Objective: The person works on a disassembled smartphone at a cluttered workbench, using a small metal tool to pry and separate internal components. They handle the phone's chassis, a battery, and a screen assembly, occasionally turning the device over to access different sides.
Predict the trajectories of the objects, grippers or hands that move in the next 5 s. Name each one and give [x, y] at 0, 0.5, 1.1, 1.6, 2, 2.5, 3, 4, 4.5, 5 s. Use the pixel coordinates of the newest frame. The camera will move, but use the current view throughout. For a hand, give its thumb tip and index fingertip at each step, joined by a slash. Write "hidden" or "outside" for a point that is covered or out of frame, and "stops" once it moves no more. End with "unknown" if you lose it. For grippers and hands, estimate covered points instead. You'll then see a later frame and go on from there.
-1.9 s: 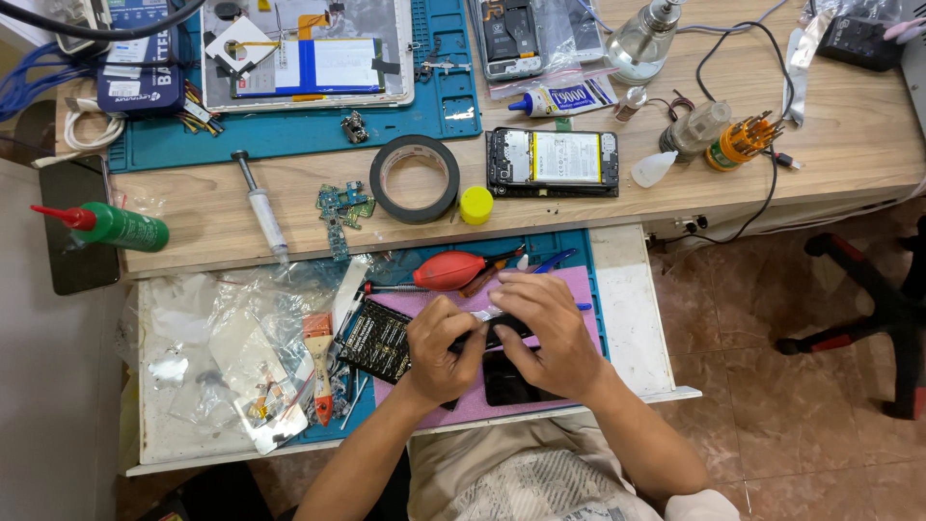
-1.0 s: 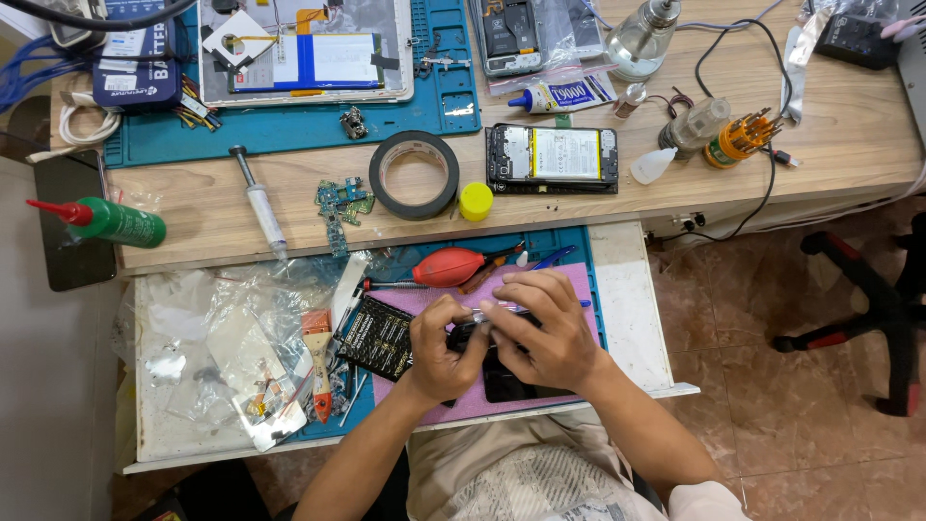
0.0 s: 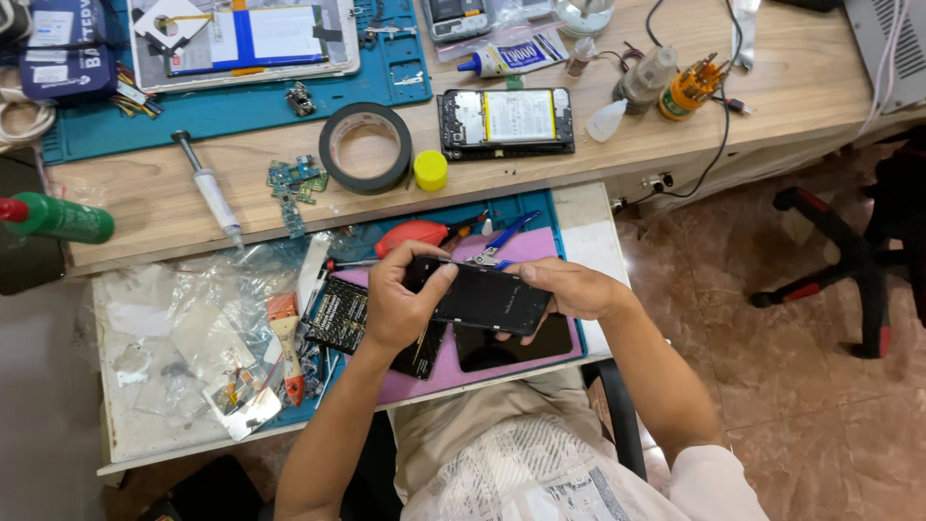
black phone back cover: [480, 297] [581, 265] [635, 262] [638, 261] [633, 216] [502, 230] [486, 208] [488, 212] [506, 216] [451, 251]
smartphone body with black screen: [514, 343] [514, 343] [514, 343] [513, 346] [497, 337] [474, 312] [443, 287] [457, 295] [451, 285] [437, 282]
left hand: [452, 267]/[448, 255] [464, 273]/[447, 234] [493, 373]/[488, 315] [488, 367]/[493, 330] [466, 335]/[478, 320] [448, 302]/[457, 295] [423, 280]/[425, 239] [432, 294]/[434, 288] [424, 287]/[382, 206] [368, 259]/[384, 219]
right hand: [523, 270]/[486, 297] [631, 284]/[573, 284] [672, 296]/[621, 274] [679, 297]/[631, 268] [689, 258]/[616, 230] [575, 253]/[487, 253] [554, 219]/[466, 214] [552, 228]/[470, 217] [572, 243]/[492, 215] [489, 314]/[471, 257]

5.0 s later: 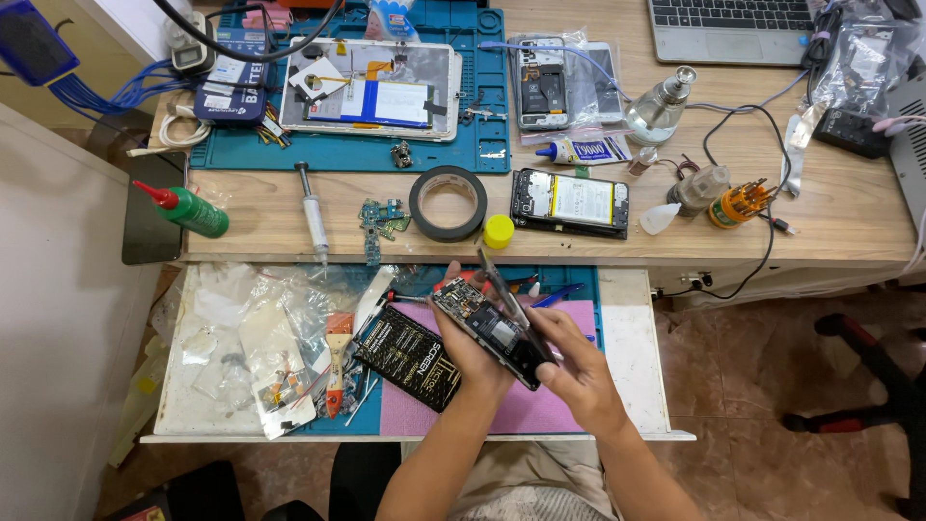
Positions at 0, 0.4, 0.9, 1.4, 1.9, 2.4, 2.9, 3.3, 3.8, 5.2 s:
black phone back cover: [514, 304] [496, 324] [492, 325] [491, 312] [521, 322] [517, 344] [517, 332] [526, 347] [526, 341] [541, 379]
smartphone body with black screen: [488, 330] [493, 328] [489, 328] [489, 315] [519, 324] [517, 346] [516, 335] [526, 348] [526, 343] [547, 380]
left hand: [433, 297]/[454, 266] [439, 297]/[465, 268] [435, 299]/[455, 266] [450, 293]/[468, 270] [495, 297]/[484, 278] [488, 306]/[493, 295] [463, 299]/[465, 287] [505, 308]/[500, 294] [516, 304]/[508, 282] [553, 408]/[562, 348]
right hand: [539, 366]/[529, 313] [509, 371]/[507, 326] [508, 364]/[500, 326] [515, 343]/[505, 324] [557, 338]/[549, 316] [553, 351]/[549, 327] [589, 350]/[581, 333] [557, 337]/[548, 327] [557, 329]/[546, 323] [564, 358]/[542, 312]

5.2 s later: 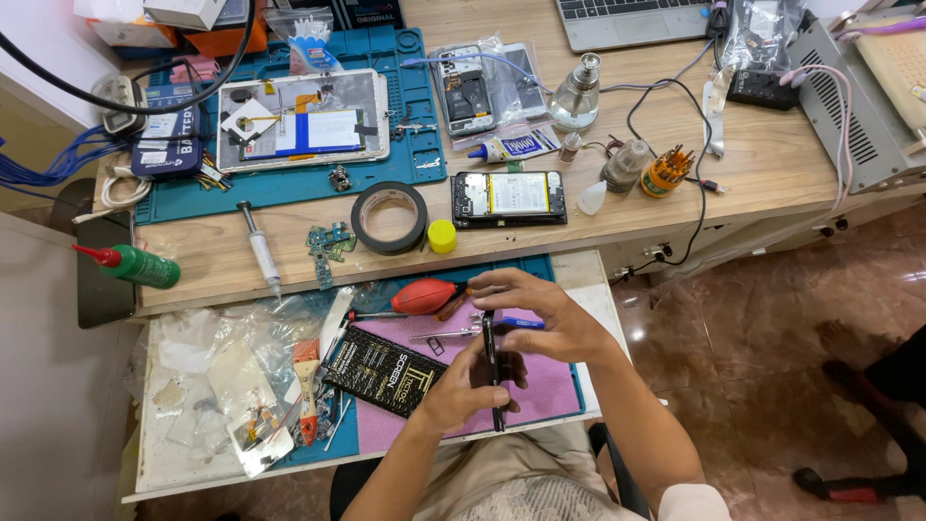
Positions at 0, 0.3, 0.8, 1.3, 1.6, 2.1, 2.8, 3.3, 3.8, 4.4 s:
black phone back cover: [491, 369] [500, 385] [503, 386] [449, 310] [453, 326] [479, 349] [485, 361] stops
smartphone body with black screen: [496, 369] [507, 386] [512, 386] [452, 304] [456, 320] [485, 349] [490, 361] stops
left hand: [509, 395]/[515, 337] [507, 414]/[538, 359] [507, 412]/[546, 363] [461, 314]/[459, 281] [485, 344]/[457, 291] [500, 396]/[486, 317] [495, 414]/[495, 337] [491, 421]/[505, 349] [491, 423]/[503, 352] [496, 411]/[501, 342]
right hand: [501, 343]/[476, 304] [512, 336]/[498, 332] [514, 330]/[503, 333] [460, 367]/[470, 320] [491, 363]/[480, 327] [493, 371]/[483, 307] [495, 389]/[503, 328] [496, 401]/[503, 334] [496, 402]/[504, 341] [493, 391]/[506, 319]

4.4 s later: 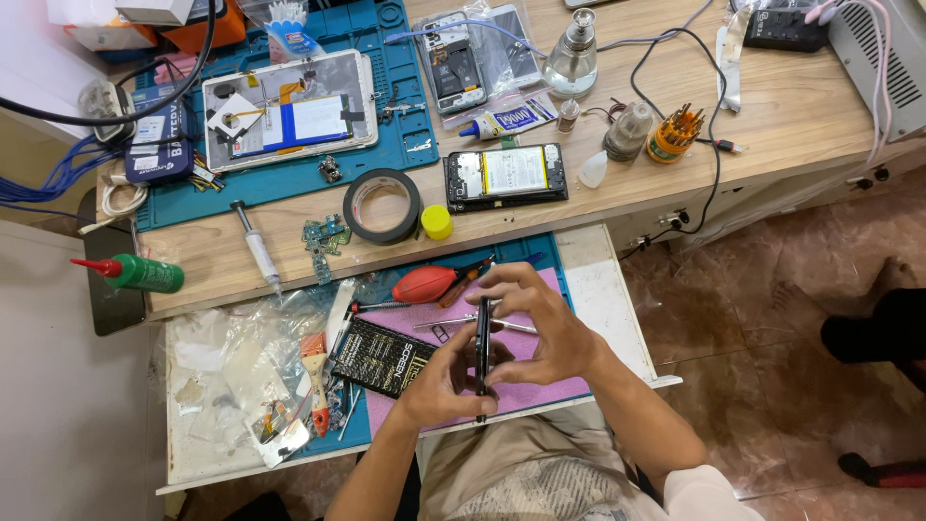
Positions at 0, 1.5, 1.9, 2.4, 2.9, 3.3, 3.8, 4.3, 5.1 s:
black phone back cover: [480, 359] [445, 282] [445, 276] [437, 280] [441, 282] [417, 274] [410, 270] [412, 270] [421, 274]
smartphone body with black screen: [485, 359] [450, 277] [448, 270] [440, 274] [444, 276] [418, 267] [412, 263] [413, 263] [420, 266]
left hand: [497, 403]/[502, 331] [454, 300]/[430, 231] [437, 252]/[432, 222] [427, 256]/[421, 227] [433, 262]/[423, 232] [391, 245]/[394, 230] [383, 247]/[389, 229] [389, 249]/[386, 230] [427, 259]/[397, 233]
right hand: [488, 387]/[497, 313] [479, 333]/[483, 226] [480, 312]/[476, 224] [469, 312]/[462, 240] [472, 310]/[467, 238] [475, 310]/[488, 287] [470, 285]/[477, 285] [471, 285]/[481, 288] [436, 283]/[455, 282]

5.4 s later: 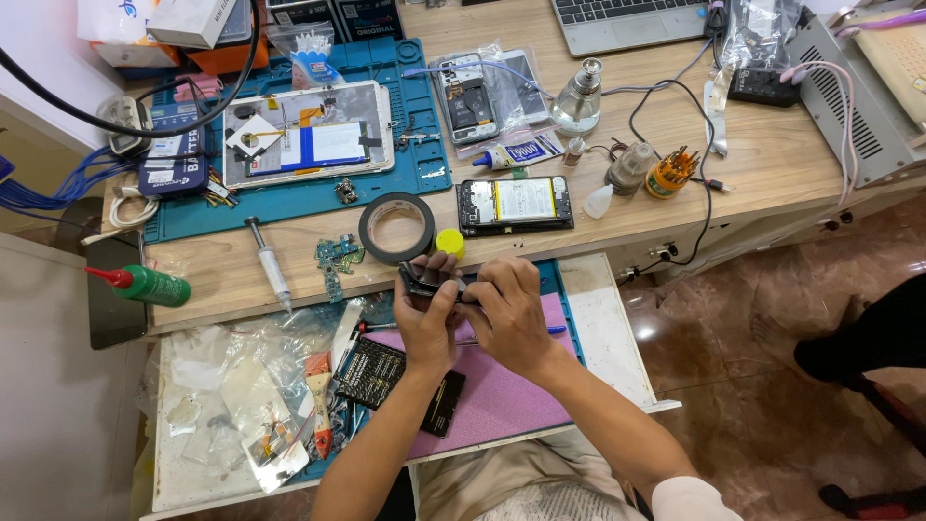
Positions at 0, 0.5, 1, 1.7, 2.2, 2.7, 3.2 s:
black phone back cover: [446, 294] [458, 301] [469, 313] [471, 328] [479, 340] stops
smartphone body with black screen: [446, 287] [458, 294] [472, 307] [474, 322] [481, 332] stops
left hand: [456, 283]/[424, 258] [456, 286]/[427, 256] [473, 303]/[451, 262] [437, 321]/[434, 306] [441, 330]/[441, 327] [454, 339]/[450, 335] [480, 342]/[473, 344]
right hand: [454, 302]/[470, 300] [453, 323]/[475, 300] [482, 343]/[482, 249] [497, 352]/[481, 262] [502, 368]/[482, 268] stops

